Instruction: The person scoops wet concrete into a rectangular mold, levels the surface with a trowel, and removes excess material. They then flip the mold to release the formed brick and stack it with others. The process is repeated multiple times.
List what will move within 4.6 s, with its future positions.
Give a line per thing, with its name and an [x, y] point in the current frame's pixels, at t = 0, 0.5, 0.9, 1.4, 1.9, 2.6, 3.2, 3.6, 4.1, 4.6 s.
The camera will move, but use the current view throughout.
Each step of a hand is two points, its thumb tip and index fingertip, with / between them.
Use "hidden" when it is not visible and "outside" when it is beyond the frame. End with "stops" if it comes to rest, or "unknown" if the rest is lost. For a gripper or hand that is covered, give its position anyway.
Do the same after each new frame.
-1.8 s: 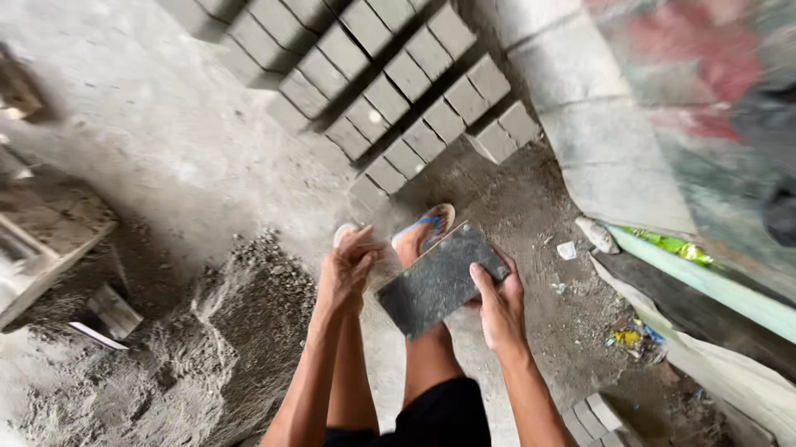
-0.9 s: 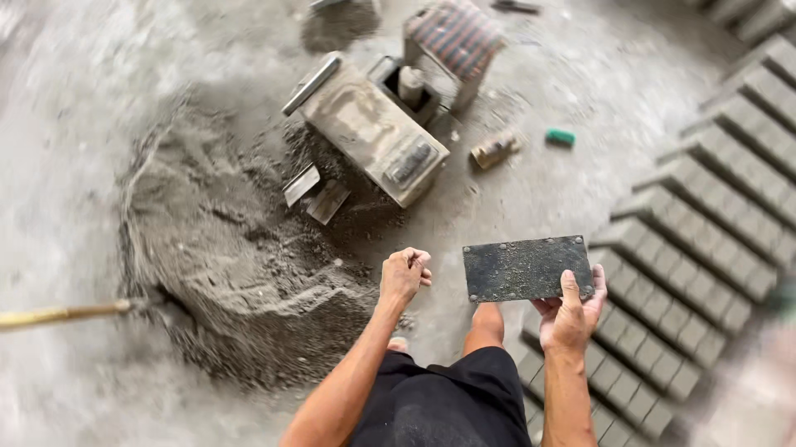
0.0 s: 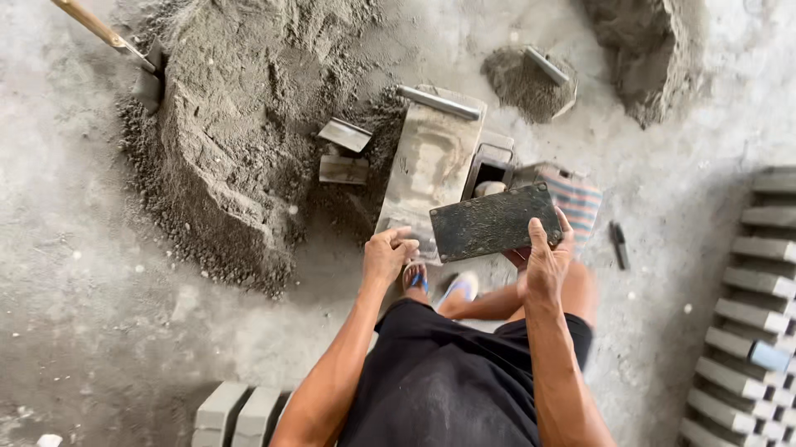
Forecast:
black rectangular base plate: [495, 222] [460, 149] [460, 170] [423, 162] [430, 178] stops
metal brick mold with handles: [490, 174] [490, 174] [490, 174] [490, 174] [490, 174] [490, 174] [490, 174] [486, 201] [491, 191] [428, 175]
left hand: [408, 253]/[410, 241] [432, 178]/[428, 185] [453, 184]/[440, 203] [424, 171]/[407, 189] [432, 187]/[416, 205] [434, 210]/[437, 214] [475, 243]/[467, 243] [471, 245]/[474, 250] [463, 245]/[479, 246] [397, 228]/[408, 226]
right hand: [538, 232]/[557, 221] [488, 117]/[490, 101] [471, 141]/[470, 137] [431, 144]/[435, 134] [442, 157]/[437, 149] [450, 143]/[459, 144] [495, 168]/[493, 163] [491, 160]/[495, 162] [500, 138]/[511, 144] [431, 117]/[431, 126]

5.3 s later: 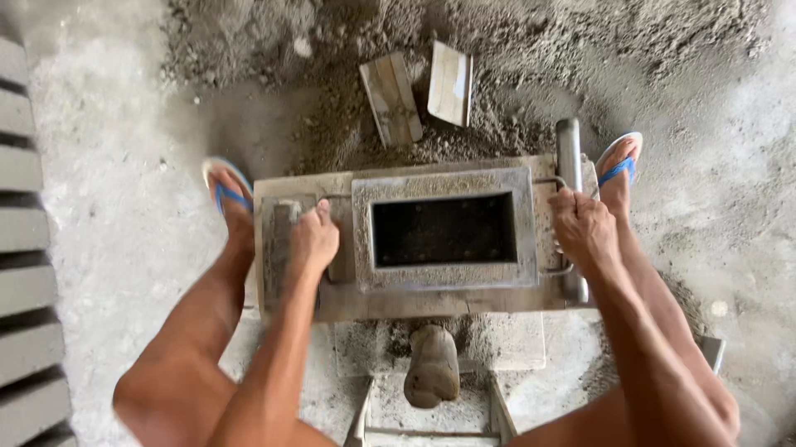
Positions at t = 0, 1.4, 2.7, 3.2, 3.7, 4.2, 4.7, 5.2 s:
flat metal hand scraper: [391, 99] outside outside outside outside outside outside outside
flat metal hand scraper: [450, 83] outside outside outside [542, 18] outside outside outside
left hand: [323, 208]/[329, 228] outside outside outside outside outside outside outside
right hand: [565, 198]/[549, 203] outside [688, 14]/[677, 15] [673, 56]/[674, 56] [553, 46]/[546, 35] outside [768, 4]/outside [680, 12]/[678, 12]

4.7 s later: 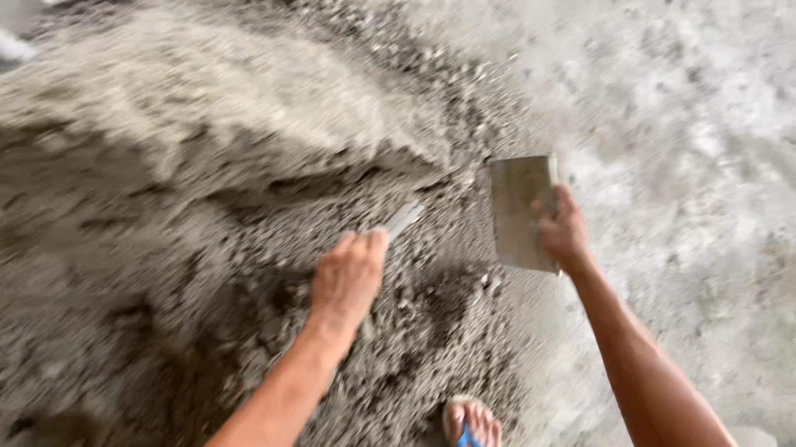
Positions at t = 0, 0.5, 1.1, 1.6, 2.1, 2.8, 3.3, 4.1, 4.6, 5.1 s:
flat metal hand scraper: [393, 226] [398, 223] [248, 348] outside [210, 356] [214, 406] [202, 376] outside [134, 331] [153, 446]
flat metal hand scraper: [525, 212] [458, 222] [482, 272] [447, 294] [421, 311] [392, 311] [451, 321] [284, 304] [186, 294] [253, 379]
left hand: [372, 257]/[377, 251] [383, 252]/[382, 240] [224, 401]/[224, 388] outside [211, 396]/[215, 395] outside/[223, 443] [177, 424]/[182, 413] outside [113, 360]/[126, 351] outside
right hand: [535, 222]/[534, 207] [456, 218]/[455, 214] [487, 281]/[481, 276] outside [425, 308]/[431, 308] [421, 341]/[423, 342] [464, 327]/[454, 318] [311, 398]/[311, 379] [192, 307]/[201, 292] [267, 377]/[281, 371]

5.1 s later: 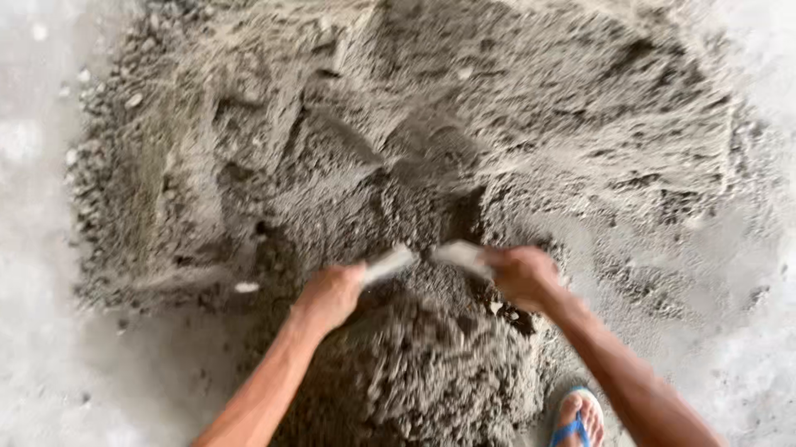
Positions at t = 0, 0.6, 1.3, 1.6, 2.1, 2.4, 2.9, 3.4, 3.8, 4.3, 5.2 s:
flat metal hand scraper: [383, 266] [359, 213] [226, 333] [236, 333] [257, 335] [316, 235] [407, 353] [555, 271] [456, 400] [365, 433] outside
flat metal hand scraper: [466, 258] [447, 231] [430, 208] [440, 231] [462, 278] [455, 211] [515, 333] [572, 274] [514, 345] [429, 401] outside
left hand: [358, 281]/[364, 272] [351, 240]/[349, 239] [225, 330]/[231, 335] [285, 301]/[286, 305] [255, 370]/[263, 365] [319, 262]/[314, 274] [393, 386]/[392, 382] [522, 274]/[519, 279] [428, 423]/[430, 408] outside unknown
right hand: [484, 262]/[489, 264] [435, 243]/[436, 235] [427, 212]/[436, 208] [358, 250]/[365, 247] [481, 282]/[473, 274] [457, 225]/[471, 210] [553, 374]/[542, 362] [579, 297]/[577, 289] [515, 368]/[519, 383] [433, 428]/[451, 426] unknown

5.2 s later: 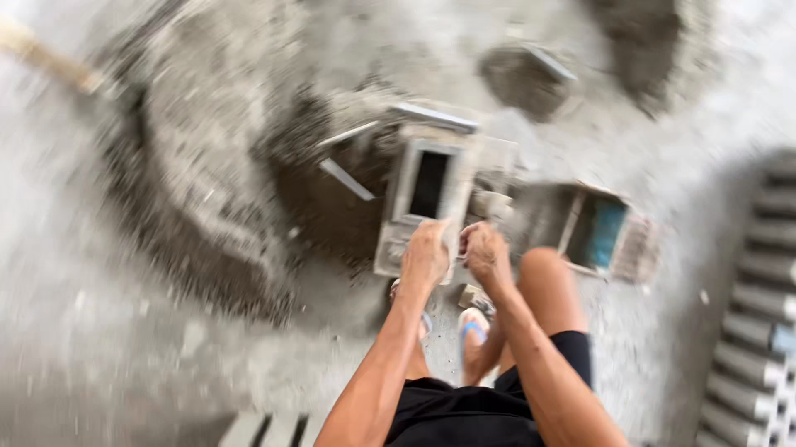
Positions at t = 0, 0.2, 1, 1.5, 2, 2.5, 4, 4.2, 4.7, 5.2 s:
striped seat cushion: [639, 246] [639, 246] [639, 246] [639, 233] [560, 246] [554, 216] [545, 211] stops
small wooden stool: [585, 230] [585, 230] [585, 230] [579, 214] [544, 210] [528, 179] stops
left hand: [441, 246]/[454, 227] [533, 287]/[537, 279] [650, 268]/[634, 256] [608, 234]/[597, 225] [548, 217]/[534, 220] [516, 199]/[518, 203] [451, 282]/[442, 275] [418, 278]/[411, 269] [404, 230]/[391, 232] [409, 213]/[389, 228]
right hand: [475, 238]/[463, 241] [557, 292]/[550, 288] [644, 280]/[644, 276] [643, 247]/[650, 247] [582, 239]/[578, 236] [573, 212]/[589, 209] [484, 254]/[481, 257] [442, 239]/[441, 241] [426, 162]/[421, 157] [420, 146]/[410, 134]

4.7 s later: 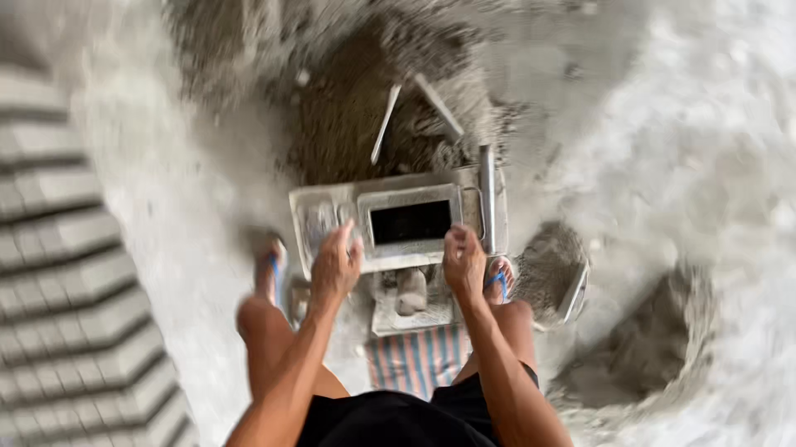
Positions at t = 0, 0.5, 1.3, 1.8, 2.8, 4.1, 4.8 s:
flat metal hand scraper: [386, 123] [386, 123] [386, 123] [386, 123] [368, 106] [369, 149] [406, 198]
flat metal hand scraper: [437, 108] [437, 108] [437, 108] [437, 108] [462, 100] [467, 144] [439, 224]
left hand: [364, 241]/[357, 223] [388, 228]/[362, 209] [457, 293]/[450, 269] [419, 252]/[434, 222] [360, 124]/[357, 128] [369, 178]/[369, 172] [391, 205]/[394, 201]
right hand: [455, 239]/[460, 229] [470, 217]/[481, 199] [451, 258]/[445, 235] [449, 229]/[454, 217] [477, 110]/[478, 105] [464, 170]/[458, 168] [459, 234]/[445, 227]

